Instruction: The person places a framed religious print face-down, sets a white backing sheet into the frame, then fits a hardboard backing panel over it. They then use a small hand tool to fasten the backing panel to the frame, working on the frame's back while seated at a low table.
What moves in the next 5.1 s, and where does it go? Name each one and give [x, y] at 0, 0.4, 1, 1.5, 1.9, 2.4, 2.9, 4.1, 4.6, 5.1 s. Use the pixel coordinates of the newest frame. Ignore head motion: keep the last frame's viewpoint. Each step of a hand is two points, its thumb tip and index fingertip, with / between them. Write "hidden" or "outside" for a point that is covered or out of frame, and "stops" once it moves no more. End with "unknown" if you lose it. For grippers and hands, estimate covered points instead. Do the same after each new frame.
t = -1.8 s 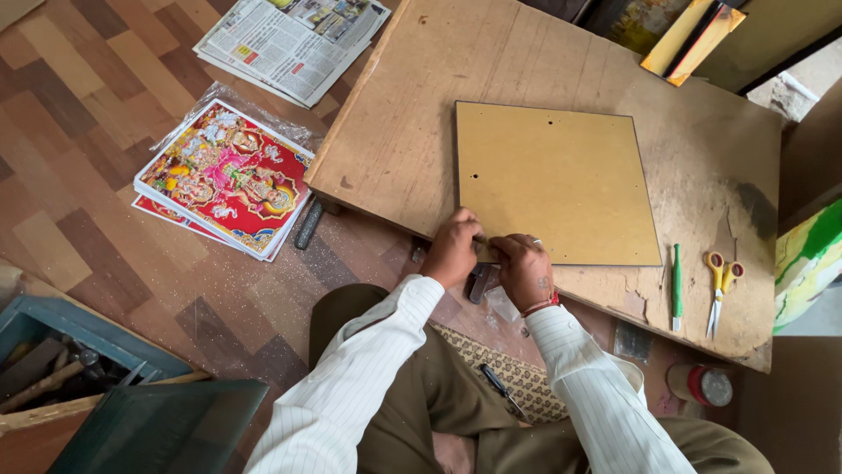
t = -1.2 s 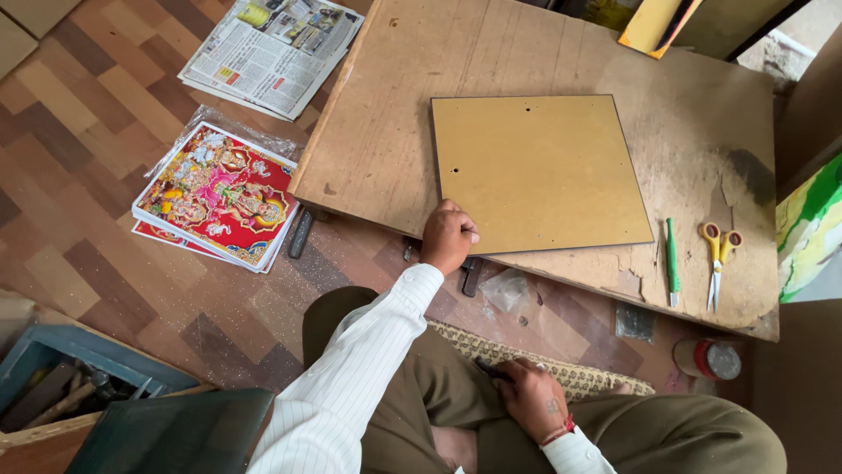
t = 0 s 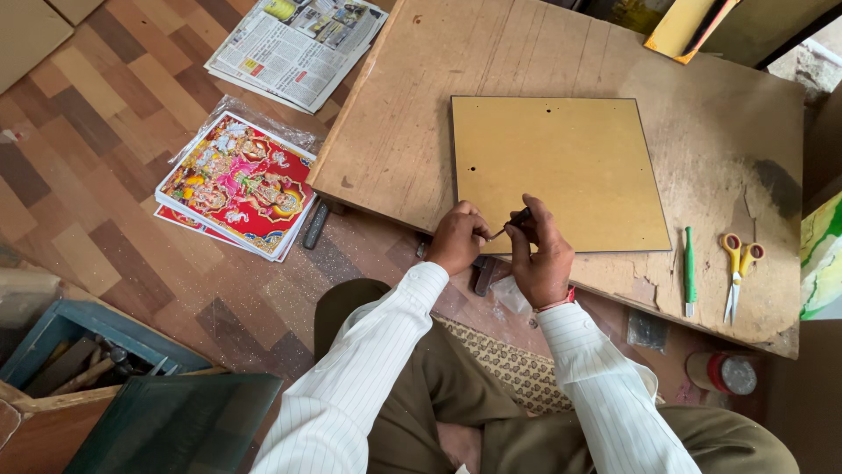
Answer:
left hand: [481, 239]/[487, 235] [482, 239]/[489, 234] [486, 237]/[489, 235] [488, 238]/[490, 234] [494, 235]/[498, 227] [499, 231]/[500, 227] stops
right hand: [513, 227]/[528, 198] [512, 227]/[533, 202] [506, 228]/[514, 204] [513, 226]/[519, 196] [515, 210]/[527, 203] [503, 213]/[518, 200] [501, 213]/[517, 202] [506, 210]/[513, 200] stops

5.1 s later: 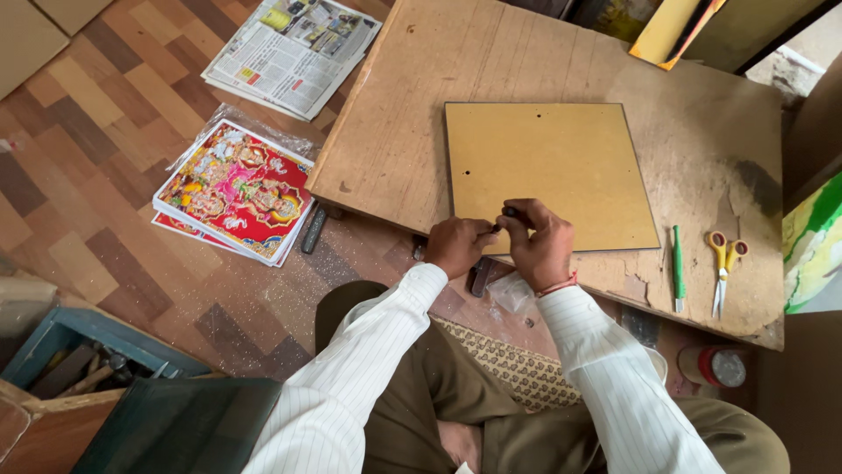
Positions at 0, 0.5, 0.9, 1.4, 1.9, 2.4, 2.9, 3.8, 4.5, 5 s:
picture frame with hardboard backing: [546, 175] [546, 175] [546, 175] [546, 175] [546, 178] [541, 175] [499, 176] stops
small black-handled screwdriver: [507, 215] [506, 216] [509, 214] [506, 214] [518, 228] [510, 368] [498, 376] stops
left hand: [498, 236]/[494, 230] [497, 235]/[492, 228] [495, 234]/[491, 226] [494, 234]/[491, 229] [458, 218]/[450, 204] [468, 230]/[444, 219] [398, 198]/[375, 189] [533, 257]/[544, 247] stops
right hand: [505, 215]/[511, 204] [504, 214]/[503, 203] [495, 214]/[509, 209] [499, 213]/[505, 207] [513, 213]/[530, 225] [514, 375]/[520, 366] [524, 303]/[521, 298] [513, 294]/[520, 288] [564, 265]/[562, 262] [565, 265]/[565, 258]

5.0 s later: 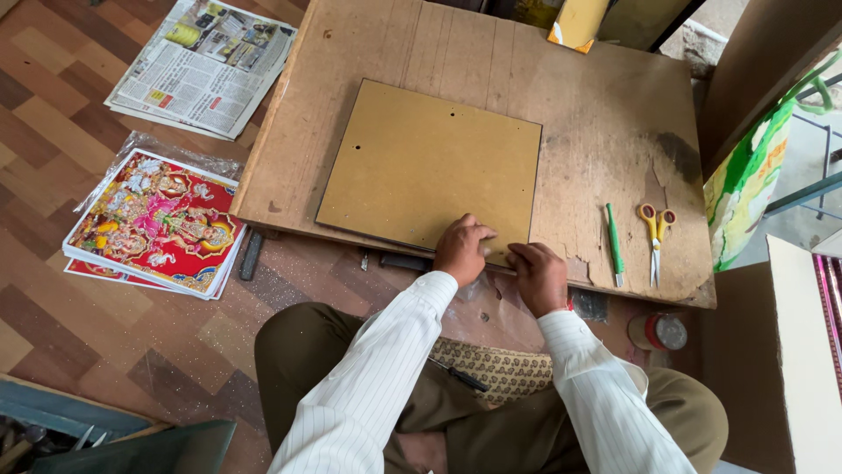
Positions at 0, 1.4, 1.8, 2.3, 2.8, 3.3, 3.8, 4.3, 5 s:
small black-handled screwdriver: [460, 375] [455, 370] [527, 320] [539, 238] [531, 234] [539, 228] [544, 227] [535, 220] [533, 226]
left hand: [485, 249]/[493, 236] [492, 249]/[485, 247] [493, 248]/[486, 246] [486, 250]/[491, 247] [488, 251]/[493, 250] [508, 250]/[509, 240] stops
right hand: [513, 255]/[512, 248] [463, 383]/[463, 363] [516, 326]/[519, 310] [534, 240]/[548, 208] [529, 236]/[539, 208] [517, 224]/[535, 219] [524, 218]/[540, 216] [514, 219]/[528, 216] [520, 226]/[531, 215]

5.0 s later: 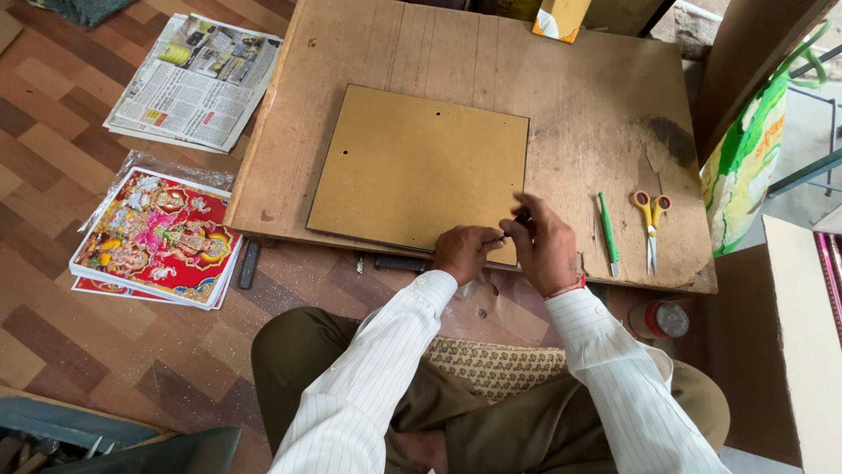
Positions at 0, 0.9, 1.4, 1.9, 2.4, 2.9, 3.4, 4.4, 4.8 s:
picture frame with hardboard backing: [425, 174] [425, 174] [425, 174] [425, 174] [425, 174] [425, 174] [425, 174] [435, 182] [444, 173]
small black-handled screwdriver: [520, 220] [522, 218] [522, 220] [523, 222] [522, 223] [518, 224] [517, 222] [542, 256] [528, 281]
left hand: [505, 241]/[502, 238] [505, 241]/[501, 237] [504, 241]/[501, 235] [505, 243]/[500, 237] [506, 243]/[502, 237] [506, 242]/[501, 239] [503, 242]/[500, 234] [421, 244]/[405, 248] [387, 208]/[378, 192]
right hand: [511, 221]/[521, 209] [508, 215]/[519, 213] [509, 219]/[523, 216] [511, 221]/[523, 220] [515, 222]/[519, 217] [516, 225]/[516, 215] [512, 224]/[518, 218] [520, 202]/[519, 206] [461, 258]/[458, 260]

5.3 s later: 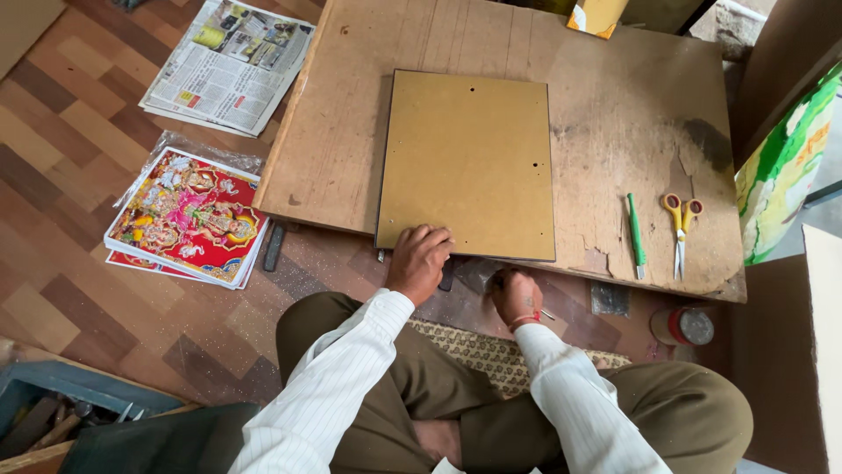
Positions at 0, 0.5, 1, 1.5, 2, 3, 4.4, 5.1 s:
small black-handled screwdriver: [530, 307] [507, 282] [517, 318] [499, 318] [452, 337] [517, 232] [497, 232] [495, 231]
left hand: [443, 253]/[450, 244] [448, 256]/[451, 246] [481, 308]/[484, 301] [458, 245]/[459, 245] [454, 241]/[456, 239] [466, 234]/[464, 231] stops
right hand: [493, 281]/[496, 275] [496, 281]/[499, 275] [492, 306]/[496, 302] [482, 320]/[481, 306] [453, 345]/[452, 316] [514, 234]/[524, 213] [502, 234]/[506, 208] [497, 233]/[502, 204]

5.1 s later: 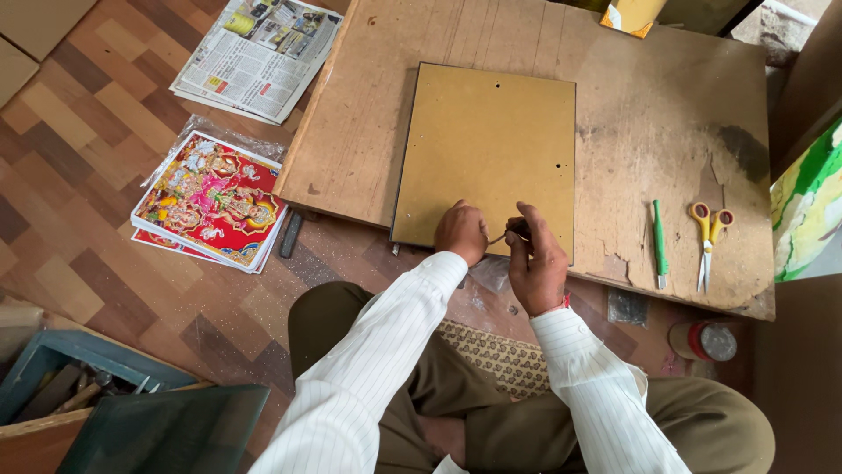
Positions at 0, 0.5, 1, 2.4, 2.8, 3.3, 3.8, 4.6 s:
right hand: [514, 233]/[522, 204] [518, 230]/[525, 201] [517, 233]/[520, 207] [503, 239]/[510, 224] [496, 223]/[522, 215] [504, 225]/[517, 222] [499, 235]/[499, 220] [497, 225]/[508, 224]

